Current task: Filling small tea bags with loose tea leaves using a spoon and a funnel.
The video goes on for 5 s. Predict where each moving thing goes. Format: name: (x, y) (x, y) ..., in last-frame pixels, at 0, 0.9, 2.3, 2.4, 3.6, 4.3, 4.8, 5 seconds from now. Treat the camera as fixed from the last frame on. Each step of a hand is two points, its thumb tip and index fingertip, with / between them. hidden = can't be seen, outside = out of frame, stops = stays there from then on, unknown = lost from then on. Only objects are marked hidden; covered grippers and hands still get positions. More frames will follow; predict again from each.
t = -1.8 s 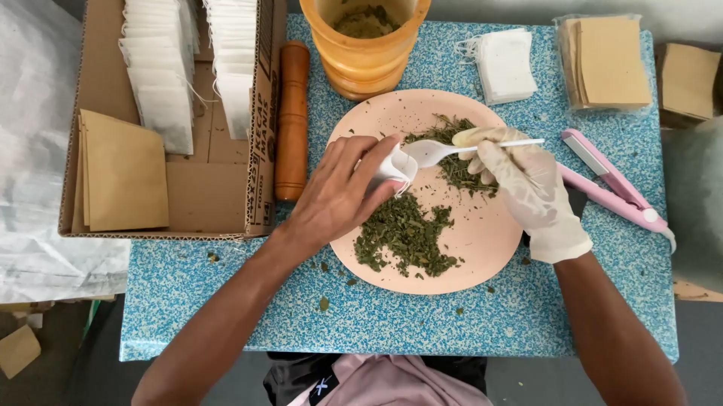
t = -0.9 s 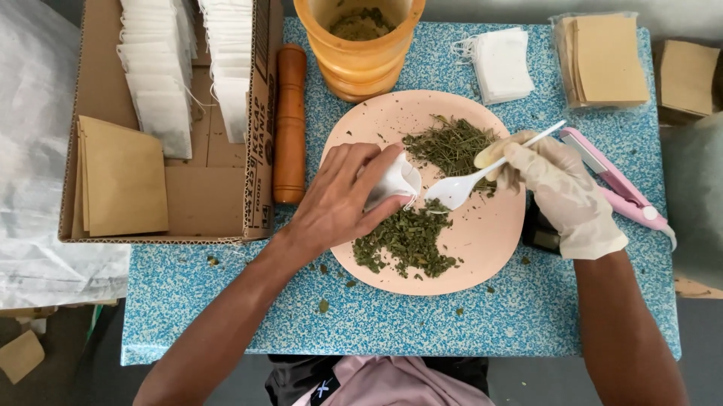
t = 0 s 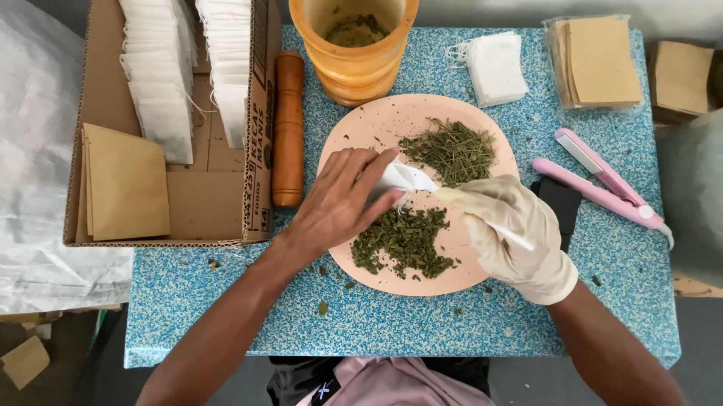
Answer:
white plastic spoon: (458, 203) (458, 200) (499, 166) (488, 177) (453, 233) (453, 241) (449, 224) (449, 242)
white drawstring tea bag: (391, 182) (394, 182) (400, 185) (398, 182) (401, 191) (407, 179) stops
left hand: (398, 196)/(395, 154) (399, 199)/(394, 156) (406, 202)/(398, 158) (403, 198)/(395, 155) (408, 210)/(400, 165) (395, 190)/(395, 184) (395, 189)/(394, 185) (394, 188)/(388, 189)
right hand: (470, 215)/(454, 192) (470, 187)/(450, 197) (530, 149)/(516, 154) (517, 164)/(495, 166) (418, 219)/(422, 165) (453, 214)/(453, 201) (453, 239)/(464, 232) (441, 242)/(461, 238)

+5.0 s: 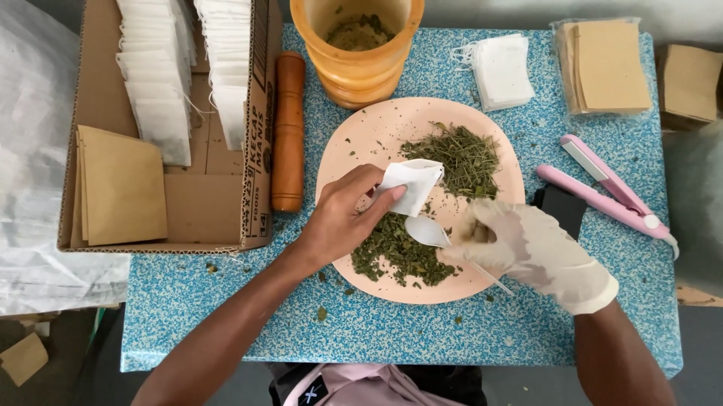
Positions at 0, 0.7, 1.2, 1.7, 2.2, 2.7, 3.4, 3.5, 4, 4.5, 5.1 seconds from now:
white drawstring tea bag: (411, 185) (432, 205) (432, 193) (436, 190) (445, 203) (443, 194) (437, 189) (433, 190) (429, 195) (428, 190) (430, 206)
left hand: (399, 195)/(392, 195) (410, 213)/(414, 212) (407, 202)/(410, 208) (412, 204)/(415, 205) (413, 208)/(421, 206) (415, 209)/(419, 208) (412, 214)/(413, 208) (417, 215)/(417, 206) (415, 208)/(415, 207) (418, 213)/(410, 217) (421, 219)/(419, 219)
right hand: (445, 249)/(465, 245) (441, 207)/(441, 194) (434, 207)/(441, 183) (415, 214)/(424, 191) (416, 217)/(430, 194) (422, 208)/(424, 185) (423, 208)/(427, 188) (410, 214)/(417, 194) (424, 205)/(427, 189) (434, 201)/(423, 184) (449, 196)/(458, 188)

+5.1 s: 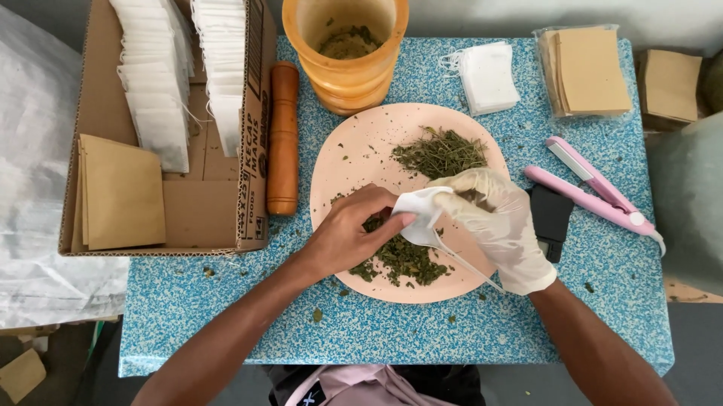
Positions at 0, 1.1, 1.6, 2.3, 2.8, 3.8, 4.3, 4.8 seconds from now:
left hand: (411, 218)/(408, 219) (394, 206)/(391, 202) (396, 210)/(389, 208) (398, 213)/(389, 212) (404, 213)/(410, 206) (413, 227)/(415, 206) (406, 217)/(415, 213) (409, 220)/(411, 208)
right hand: (438, 197)/(446, 188) (552, 245)/(539, 221) (552, 255)/(544, 222) (435, 221)/(430, 164) (418, 194)/(423, 191) (424, 198)/(430, 185) (420, 199)/(430, 189) (427, 199)/(433, 192)

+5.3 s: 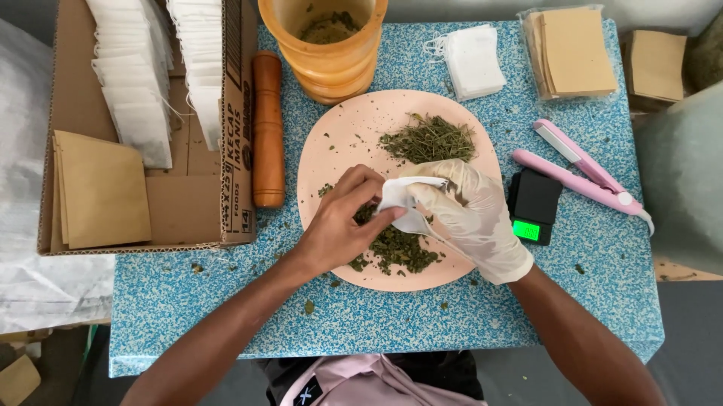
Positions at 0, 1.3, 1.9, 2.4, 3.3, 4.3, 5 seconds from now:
white drawstring tea bag: (407, 196) (409, 191) (554, 195) (548, 193) (558, 191) (421, 170) (303, 133)
left hand: (399, 210)/(393, 204) (402, 208)/(393, 211) (379, 191)/(395, 187) (374, 189)/(392, 187) (375, 191)/(395, 191) (407, 188)/(416, 158) (288, 143)/(288, 137)
right hand: (414, 187)/(416, 178) (425, 181)/(427, 170) (580, 181)/(579, 173) (589, 188)/(600, 194) (590, 187)/(608, 186) (440, 186)/(460, 126) (338, 130)/(332, 112)

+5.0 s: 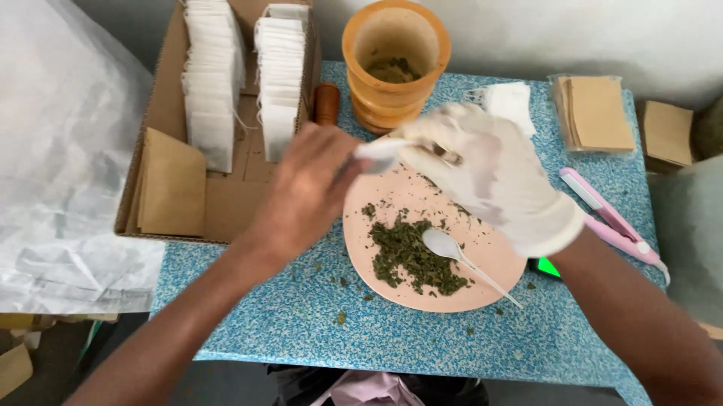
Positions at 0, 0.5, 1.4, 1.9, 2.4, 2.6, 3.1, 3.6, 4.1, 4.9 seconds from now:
white drawstring tea bag: (382, 155) (260, 115) (275, 133) (286, 142) stops
white drawstring tea bag: (511, 105) (511, 105) (511, 105) (511, 105) (511, 105) (511, 105) (509, 111) (556, 93) (473, 191) (455, 218)
left hand: (368, 161)/(370, 156) (255, 116)/(234, 130) (282, 168)/(265, 89) (289, 116)/(283, 96) (443, 185)/(442, 160) (470, 168)/(468, 148) (496, 169)/(500, 156) (491, 159)/(498, 145) (464, 208)/(458, 167) (447, 205)/(446, 208)
right hand: (411, 155)/(405, 140) (239, 102)/(280, 102) (300, 60)/(312, 74) (334, 146)/(335, 115) (497, 150)/(469, 144) (523, 137)/(516, 113) (512, 141)/(515, 133) (578, 87)/(576, 75) (501, 186)/(499, 176) (465, 217)/(469, 199)

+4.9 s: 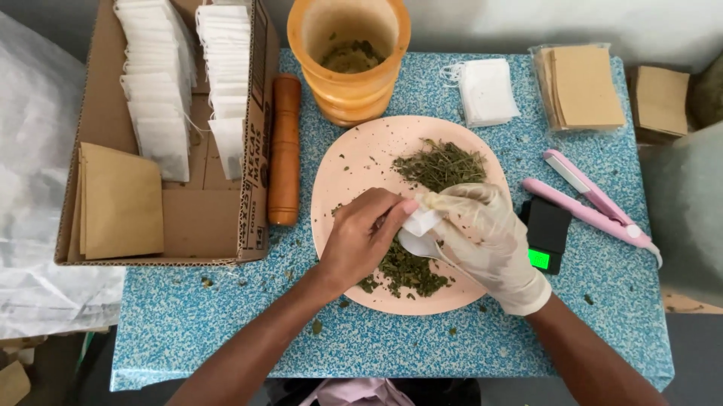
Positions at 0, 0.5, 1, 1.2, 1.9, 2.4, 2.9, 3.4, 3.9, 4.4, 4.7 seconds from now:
white drawstring tea bag: (420, 219) (422, 218) (406, 191) (406, 186) (401, 203) (412, 218) (417, 209) (417, 212) (417, 207) (419, 215) (433, 193)
left hand: (411, 205)/(412, 208) (412, 217)/(421, 209) (411, 213)/(416, 210) (408, 217)/(418, 207) (416, 219)/(423, 217) (419, 221)/(423, 181) (411, 208)/(412, 200) (413, 216)/(423, 205) (406, 206)/(416, 174) (430, 239)/(428, 190) (435, 243)/(435, 194)
right hand: (433, 216)/(435, 196) (433, 214)/(440, 180) (416, 219)/(428, 216) (434, 210)/(431, 210) (419, 213)/(434, 187) (434, 213)/(430, 200) (442, 220)/(432, 211) (429, 219)/(431, 218) (440, 214)/(436, 205) (421, 229)/(417, 222) (447, 199)/(450, 210)

